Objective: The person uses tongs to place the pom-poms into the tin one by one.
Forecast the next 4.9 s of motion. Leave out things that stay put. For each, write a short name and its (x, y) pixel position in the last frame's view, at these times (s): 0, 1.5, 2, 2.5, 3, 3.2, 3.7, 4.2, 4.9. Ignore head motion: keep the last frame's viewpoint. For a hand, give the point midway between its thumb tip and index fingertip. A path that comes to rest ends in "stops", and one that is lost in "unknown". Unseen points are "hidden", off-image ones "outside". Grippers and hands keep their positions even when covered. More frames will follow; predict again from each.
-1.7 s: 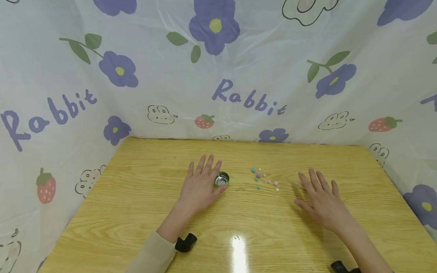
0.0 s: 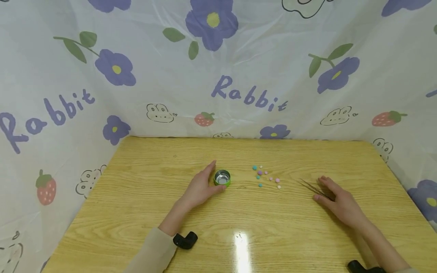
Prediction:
metal tweezers: (314, 189) (308, 185) (294, 181) (293, 184) (289, 186) (289, 186) (288, 185) (286, 184) (266, 179)
larger pink pom-pom: (278, 180) (278, 180) (278, 180) (278, 180) (278, 180) (277, 181) (278, 180) (273, 178) (252, 174)
left hand: (214, 173) (219, 177) stops
right hand: (308, 185) (304, 186) (292, 186) (290, 188) (287, 188) (287, 188) (287, 188) (284, 186) (265, 182)

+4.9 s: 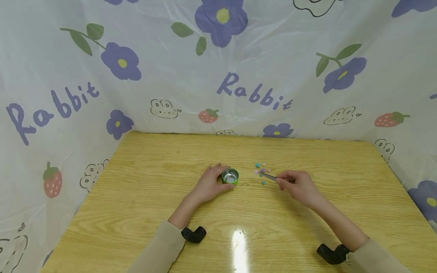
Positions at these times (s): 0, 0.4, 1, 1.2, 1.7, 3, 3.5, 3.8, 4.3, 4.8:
metal tweezers: (270, 177) (255, 175) (248, 177) (246, 177) (247, 176) (265, 180) (284, 178) (291, 182) (295, 188) (294, 189)
larger pink pom-pom: (256, 172) (242, 171) (234, 174) (232, 174) (233, 174) (232, 180) stops
right hand: (269, 179) (255, 178) (247, 180) (246, 179) (246, 179) (265, 183) (281, 180) (288, 184) (292, 188) (292, 191)

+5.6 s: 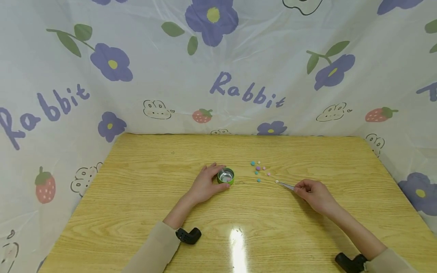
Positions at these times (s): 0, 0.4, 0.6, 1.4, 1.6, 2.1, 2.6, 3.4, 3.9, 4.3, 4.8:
metal tweezers: (290, 187) (286, 184) (283, 183) (263, 176) (255, 175) (245, 176) (241, 176) (241, 176) (241, 177) (247, 175) (265, 174)
small white pom-pom: (277, 181) (274, 178) (271, 176) (250, 171) (244, 170) (232, 172) (228, 172) (229, 174) hidden hidden hidden
right hand: (287, 188) (284, 185) (281, 184) (262, 179) (255, 178) (244, 179) (239, 178) (239, 178) (239, 178) (245, 177) (261, 176)

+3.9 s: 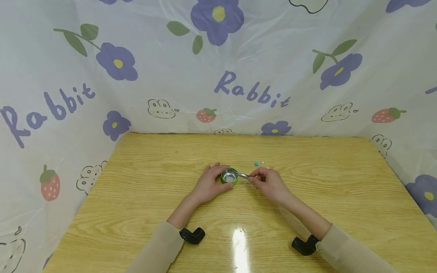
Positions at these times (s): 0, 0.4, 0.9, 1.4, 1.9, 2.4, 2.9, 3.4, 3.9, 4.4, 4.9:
metal tweezers: (244, 177) (251, 175) (269, 174) (284, 175) (285, 178) (284, 179) (284, 179) (284, 172) (273, 170) (257, 174) (248, 176)
small pink pom-pom: (273, 174) (273, 174) (273, 174) (273, 174) (273, 174) (273, 174) (273, 175) (272, 166) (262, 164) (246, 169) (236, 172)
right hand: (243, 178) (249, 177) (265, 176) (281, 176) (283, 179) (282, 181) (282, 181) (281, 173) (269, 173) (255, 177) (247, 178)

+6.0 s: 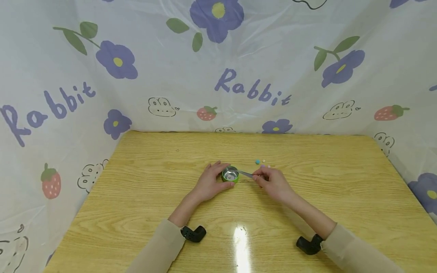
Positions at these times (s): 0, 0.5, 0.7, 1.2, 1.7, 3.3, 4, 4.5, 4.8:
metal tweezers: (249, 174) (266, 168) (273, 167) (276, 170) (274, 171) (273, 167) (264, 166) (253, 169) (248, 173)
purple pom-pom: (262, 167) (262, 167) (262, 167) (262, 167) (262, 167) (262, 163) (253, 162) (242, 165) (236, 170)
right hand: (246, 177) (262, 170) (269, 170) (273, 172) (271, 173) (270, 169) (261, 169) (251, 171) (246, 175)

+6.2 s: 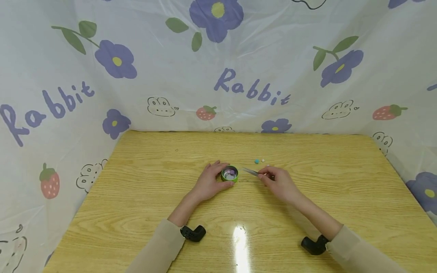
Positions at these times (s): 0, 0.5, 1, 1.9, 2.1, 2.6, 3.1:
metal tweezers: (254, 173) (266, 172) (277, 169) (278, 170) (278, 170) (277, 170) (271, 170)
right hand: (251, 175) (263, 174) (274, 172) (275, 173) (275, 174) (275, 173) (268, 173)

